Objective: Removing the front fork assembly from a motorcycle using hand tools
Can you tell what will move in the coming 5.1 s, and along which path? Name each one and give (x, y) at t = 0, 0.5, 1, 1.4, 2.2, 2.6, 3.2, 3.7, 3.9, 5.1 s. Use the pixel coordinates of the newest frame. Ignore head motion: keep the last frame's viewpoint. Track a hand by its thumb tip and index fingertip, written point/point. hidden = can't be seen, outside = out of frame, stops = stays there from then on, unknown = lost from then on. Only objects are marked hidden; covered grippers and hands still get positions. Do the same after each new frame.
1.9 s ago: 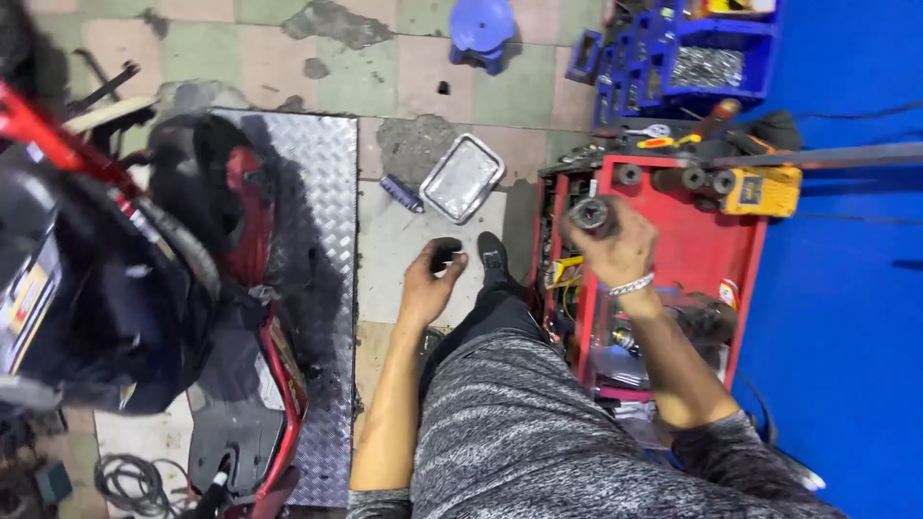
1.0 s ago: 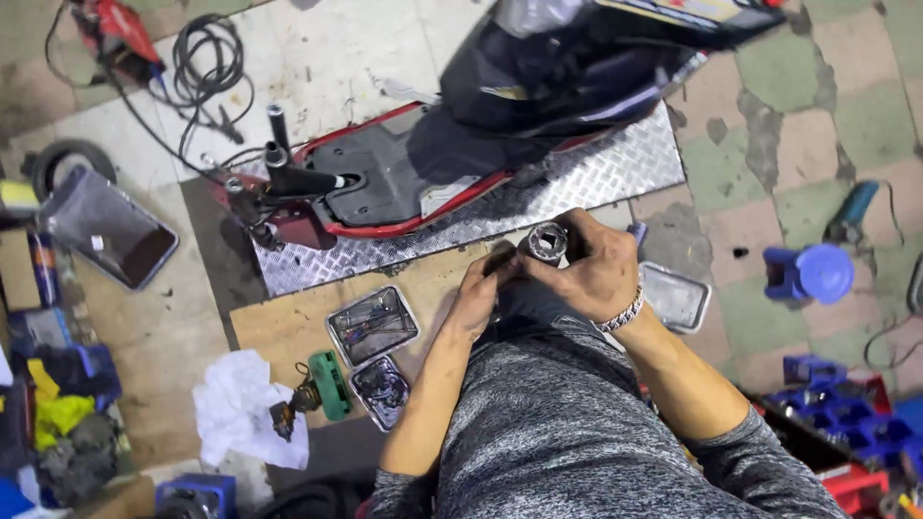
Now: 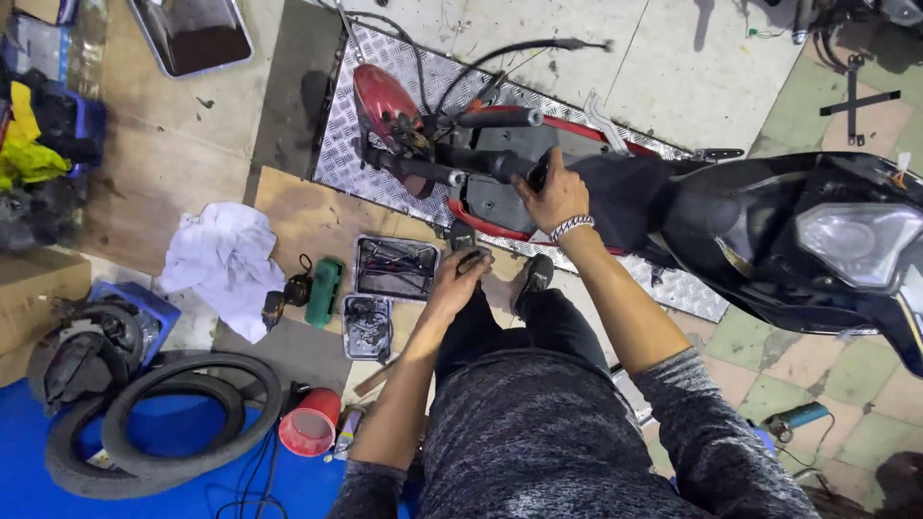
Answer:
small dark metal socket: (470, 261) (458, 248) (483, 234) (472, 236) (470, 204) (463, 207) (467, 227) (460, 234) hidden hidden
left hand: (496, 257)/(486, 249) (477, 242)/(470, 238) (500, 226)/(494, 225) (491, 227)/(486, 227) (448, 173)/(458, 184) (444, 173)/(459, 189) (455, 208)/(469, 213) (448, 211)/(457, 215) (445, 217)/(453, 221) (443, 225)/(451, 228)
right hand: (511, 180)/(544, 166) (511, 164)/(524, 187) (532, 184)/(531, 159) (542, 190)/(527, 164) (517, 152)/(529, 173) (521, 151)/(521, 179) (530, 165)/(538, 181) (519, 160)/(527, 180) (542, 195)/(524, 166) (552, 171)/(532, 154)

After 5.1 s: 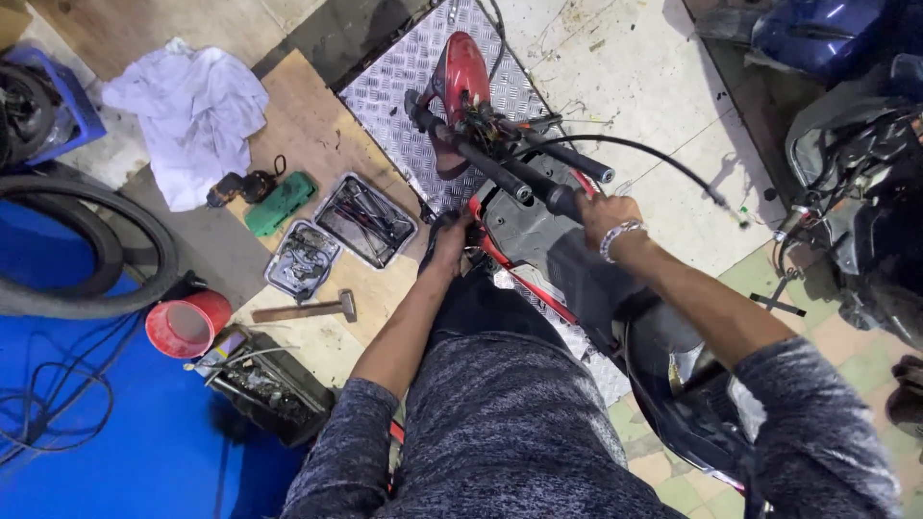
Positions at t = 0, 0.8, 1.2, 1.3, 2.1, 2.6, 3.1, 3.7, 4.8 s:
large dark deep socket: (567, 203) (571, 205) (567, 203) (566, 203) (569, 206) (569, 208) (571, 208) (567, 205) (584, 215)
front fork assembly with red fender: (477, 124) (477, 124) (477, 124) (477, 124) (477, 124) (477, 124) (477, 124) (459, 136) (468, 149)
left hand: (469, 213)/(474, 221) (471, 199)/(475, 210) (467, 207)/(469, 213) (471, 205)/(474, 211) (461, 203)/(461, 205) (461, 208)/(461, 208) (453, 205)/(458, 211) (457, 205)/(459, 211) (524, 173)/(521, 169)
right hand: (592, 227)/(581, 202) (565, 230)/(580, 203) (590, 236)/(582, 201) (597, 231)/(578, 199) (582, 208)/(580, 213) (594, 245)/(585, 203) (585, 238)/(583, 203) (572, 237)/(574, 209) (566, 233)/(595, 209)

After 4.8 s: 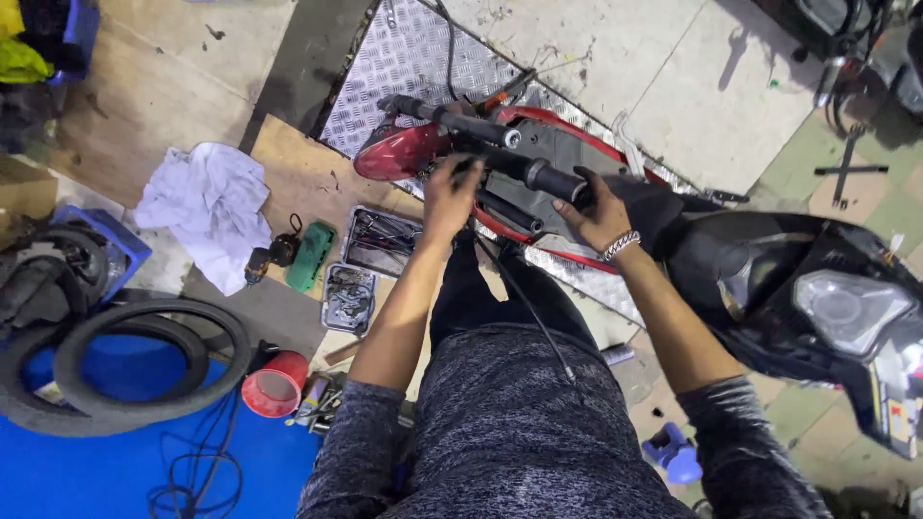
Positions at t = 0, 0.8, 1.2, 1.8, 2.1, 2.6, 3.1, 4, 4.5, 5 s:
small dark metal socket: hidden (439, 325) (443, 384) (450, 344) (429, 296) (508, 297) (441, 436) outside hidden hidden
left hand: (482, 167)/(480, 163) (431, 311)/(445, 320) (429, 367)/(449, 362) (475, 360)/(474, 344) (439, 284)/(437, 287) (520, 299)/(512, 287) (441, 432)/(432, 425) outside outside outside
right hand: (554, 204)/(578, 167) (462, 336)/(459, 307) (453, 364)/(456, 360) (459, 338)/(452, 325) (552, 305)/(546, 292) (576, 234)/(563, 232) (446, 389)/(445, 378) outside outside outside

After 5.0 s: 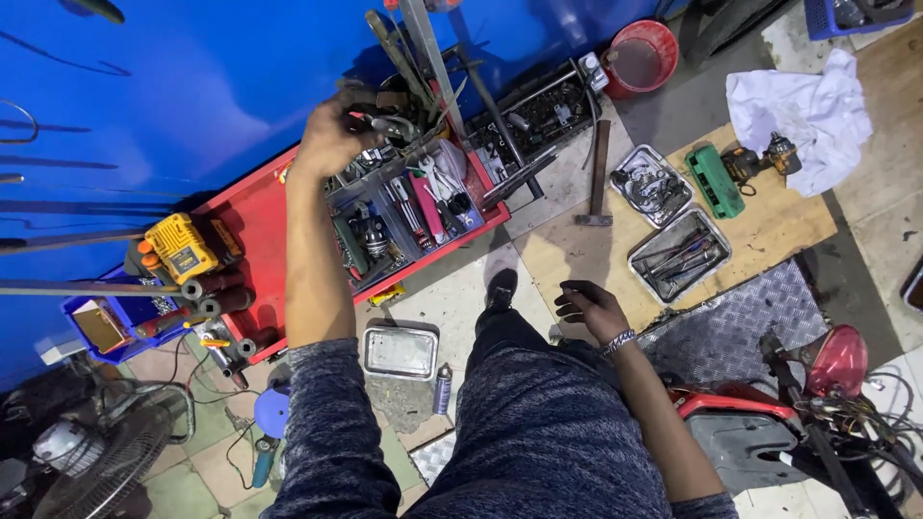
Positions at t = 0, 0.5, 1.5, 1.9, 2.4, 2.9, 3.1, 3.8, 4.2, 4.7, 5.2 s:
L-shaped steel wrench bar: (382, 124) (380, 133) (531, 322) (852, 514) outside outside outside outside outside outside outside
left hand: (384, 133)/(378, 99) (368, 152)/(369, 121) (536, 352)/(565, 342) outside outside outside outside outside outside outside outside/(866, 518)
right hand: (567, 291)/(560, 286) (563, 297)/(562, 291) (585, 375)/(623, 339) outside/(776, 511) outside outside outside outside outside outside/(721, 517) outside

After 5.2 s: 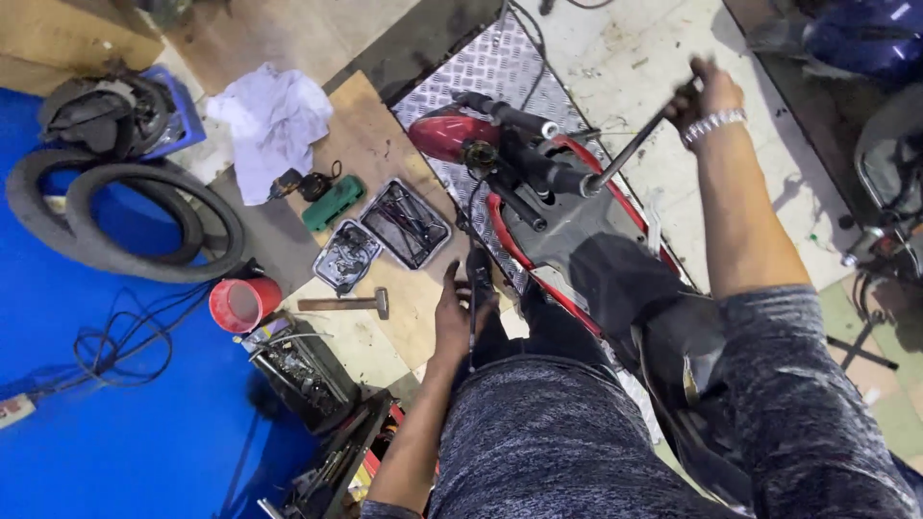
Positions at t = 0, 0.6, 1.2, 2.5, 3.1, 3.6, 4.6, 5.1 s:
L-shaped steel wrench bar: (640, 137) (521, 207) (591, 253) (657, 169) (616, 235) (529, 200) (618, 209) (531, 219)
black control cable: (473, 274) (468, 252) (382, 190) (352, 168) (355, 162) (361, 167) stops
left hand: (493, 295)/(468, 276) (458, 291)/(471, 276) (381, 196)/(392, 195) (355, 169)/(365, 170) (355, 164)/(368, 176) (361, 169)/(373, 182) stops
right hand: (691, 67)/(695, 75) (442, 209)/(447, 197) (569, 307)/(572, 296) (670, 165)/(656, 169) (594, 260)/(595, 262) (529, 198)/(522, 200) (607, 210)/(607, 226) (526, 219)/(532, 229)

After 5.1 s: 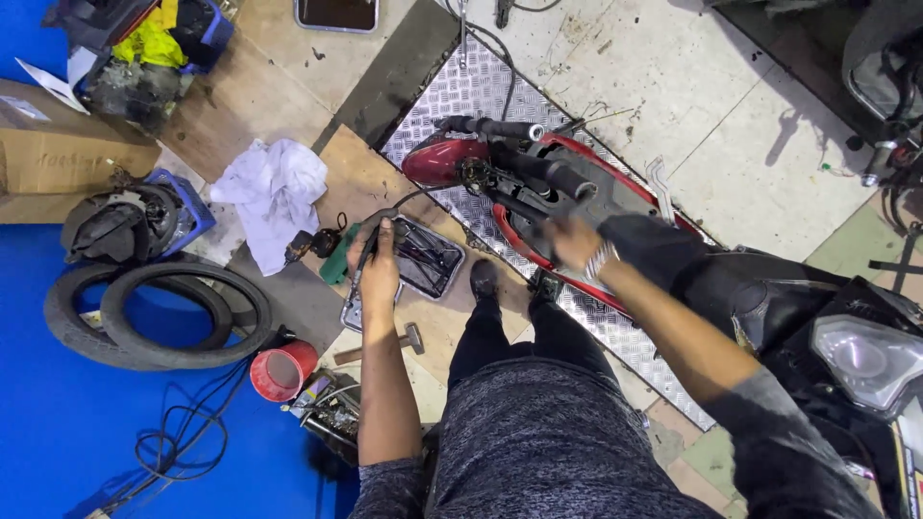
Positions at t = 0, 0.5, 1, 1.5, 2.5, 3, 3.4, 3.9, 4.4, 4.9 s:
large dark deep socket: (571, 183) (551, 171) (570, 172) (576, 175) (577, 172) (576, 184) (567, 173) (579, 172) (577, 182) (562, 180)
L-shaped steel wrench bar: (545, 219) (539, 146) (624, 90) (653, 167) (650, 211) (561, 231) (598, 104) (651, 180) (593, 234) (540, 193)
right hand: (541, 220)/(548, 229) (577, 167)/(568, 173) (617, 134)/(605, 130) (625, 176)/(633, 190) (642, 241)/(640, 244) (546, 268)/(546, 248) (591, 129)/(588, 137) (649, 195)/(650, 202) (574, 257)/(580, 263) (544, 193)/(547, 199)

